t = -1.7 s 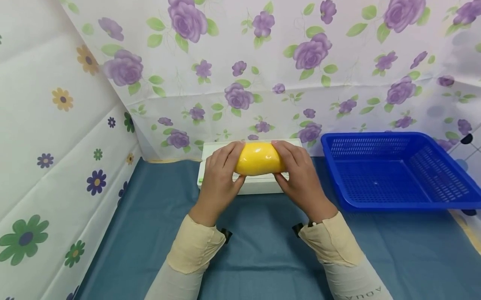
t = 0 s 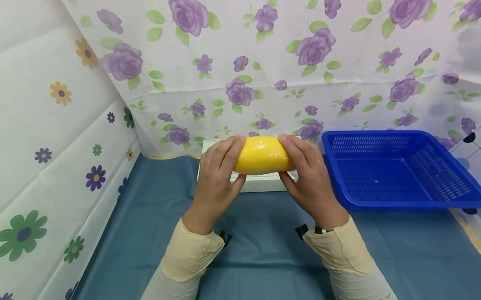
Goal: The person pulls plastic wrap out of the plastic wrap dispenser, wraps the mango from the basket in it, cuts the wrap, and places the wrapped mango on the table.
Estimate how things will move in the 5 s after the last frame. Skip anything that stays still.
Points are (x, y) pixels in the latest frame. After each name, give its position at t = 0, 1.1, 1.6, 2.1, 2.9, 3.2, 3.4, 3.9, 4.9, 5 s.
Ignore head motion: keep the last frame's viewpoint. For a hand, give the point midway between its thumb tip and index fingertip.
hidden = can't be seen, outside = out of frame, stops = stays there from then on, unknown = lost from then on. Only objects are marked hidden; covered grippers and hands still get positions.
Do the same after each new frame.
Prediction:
yellow mango: (262, 155) (264, 157) (264, 160) (265, 174) (266, 209) (265, 219) (264, 222) (264, 225) (261, 218) (261, 217)
clear plastic wrap sheet: (262, 165) (264, 166) (264, 167) (265, 174) (262, 194) (261, 200) stops
left hand: (243, 155) (243, 157) (242, 161) (245, 176) (246, 211) (247, 220) (248, 224) (249, 226) (248, 218) (249, 218)
right hand: (276, 155) (280, 156) (280, 160) (281, 175) (276, 206) (274, 215) (272, 219) (270, 221) (271, 215) (271, 215)

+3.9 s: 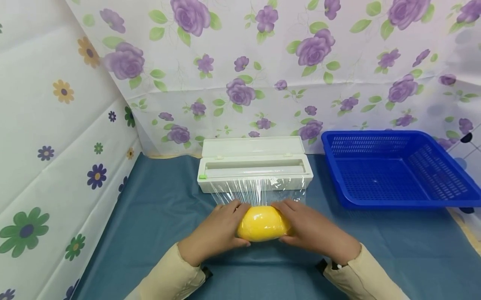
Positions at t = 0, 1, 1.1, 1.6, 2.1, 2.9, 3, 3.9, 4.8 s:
yellow mango: (264, 223) (261, 217) (261, 216) (261, 214) (259, 213) (257, 209) (257, 208) (261, 199) (257, 188)
clear plastic wrap sheet: (260, 197) (259, 198) (259, 198) (259, 197) (257, 196) (257, 194) (257, 194) (259, 190) (257, 183)
left hand: (249, 224) (248, 217) (249, 216) (248, 215) (248, 212) (245, 205) (245, 204) (249, 198) (252, 186)
right hand: (270, 220) (271, 214) (271, 214) (268, 210) (264, 212) (261, 208) (261, 207) (262, 197) (259, 193)

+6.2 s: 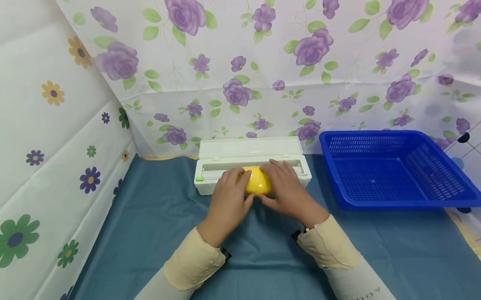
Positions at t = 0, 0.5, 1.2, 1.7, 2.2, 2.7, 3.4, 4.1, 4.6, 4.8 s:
yellow mango: (256, 180) (256, 177) (257, 175) (258, 175) (257, 169) (257, 165) (257, 161) stops
clear plastic wrap sheet: (256, 178) (256, 177) (257, 176) (258, 176) (257, 173) (257, 170) (258, 168) stops
left hand: (249, 182) (246, 180) (241, 175) (242, 175) (241, 170) (239, 166) (239, 163) stops
right hand: (257, 181) (260, 178) (265, 175) (265, 174) (266, 169) (266, 165) (268, 161) (270, 159) stops

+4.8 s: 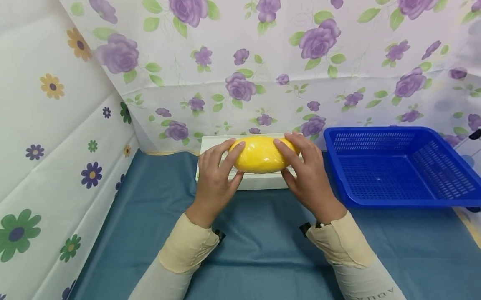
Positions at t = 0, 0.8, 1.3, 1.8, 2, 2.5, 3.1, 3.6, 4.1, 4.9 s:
yellow mango: (262, 154) (263, 154) (265, 155) (265, 156) (266, 156) (268, 168) (266, 193) (267, 211) (262, 214) (261, 207)
clear plastic wrap sheet: (262, 163) (263, 162) (265, 162) (265, 163) (266, 163) (268, 169) (265, 190) (264, 200) (260, 200) (259, 193)
left hand: (241, 157) (240, 158) (240, 159) (239, 160) (239, 161) (244, 172) (245, 195) (246, 213) (247, 214) (250, 209)
right hand: (275, 155) (279, 155) (281, 156) (282, 157) (281, 157) (282, 171) (281, 194) (280, 210) (267, 215) (263, 207)

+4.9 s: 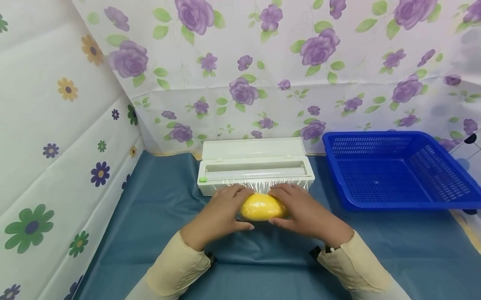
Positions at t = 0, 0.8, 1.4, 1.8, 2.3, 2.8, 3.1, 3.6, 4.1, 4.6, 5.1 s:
yellow mango: (262, 207) (262, 194) (262, 187) (264, 183) (263, 178) (264, 174) (264, 167) (263, 160) (262, 157) (262, 159) (263, 164)
clear plastic wrap sheet: (261, 193) (262, 188) (262, 184) (264, 182) (263, 178) (264, 175) (264, 170) (263, 166) (262, 164) (261, 166) (263, 169)
left hand: (252, 208) (250, 193) (249, 181) (253, 186) (247, 179) (247, 175) (246, 169) (245, 161) (245, 160) (243, 161) (244, 167)
right hand: (265, 206) (267, 195) (269, 188) (269, 184) (270, 179) (272, 174) (272, 168) (272, 160) (272, 158) (273, 159) (274, 164)

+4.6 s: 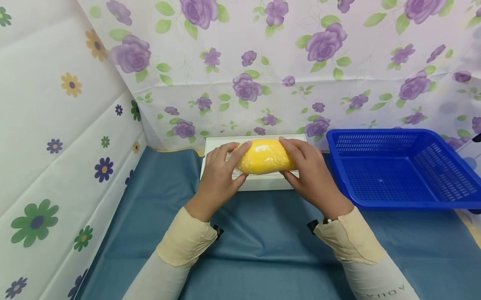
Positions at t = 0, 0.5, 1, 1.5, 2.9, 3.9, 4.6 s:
yellow mango: (265, 157) (267, 162) (267, 184) (266, 195) (264, 195) stops
clear plastic wrap sheet: (265, 163) (267, 168) (266, 184) (264, 192) (262, 191) (254, 194) (254, 194)
left hand: (246, 159) (247, 165) (247, 186) (249, 195) (246, 192) (215, 171) (214, 174)
right hand: (276, 157) (277, 162) (277, 183) (274, 193) (272, 193) (233, 181) (206, 177)

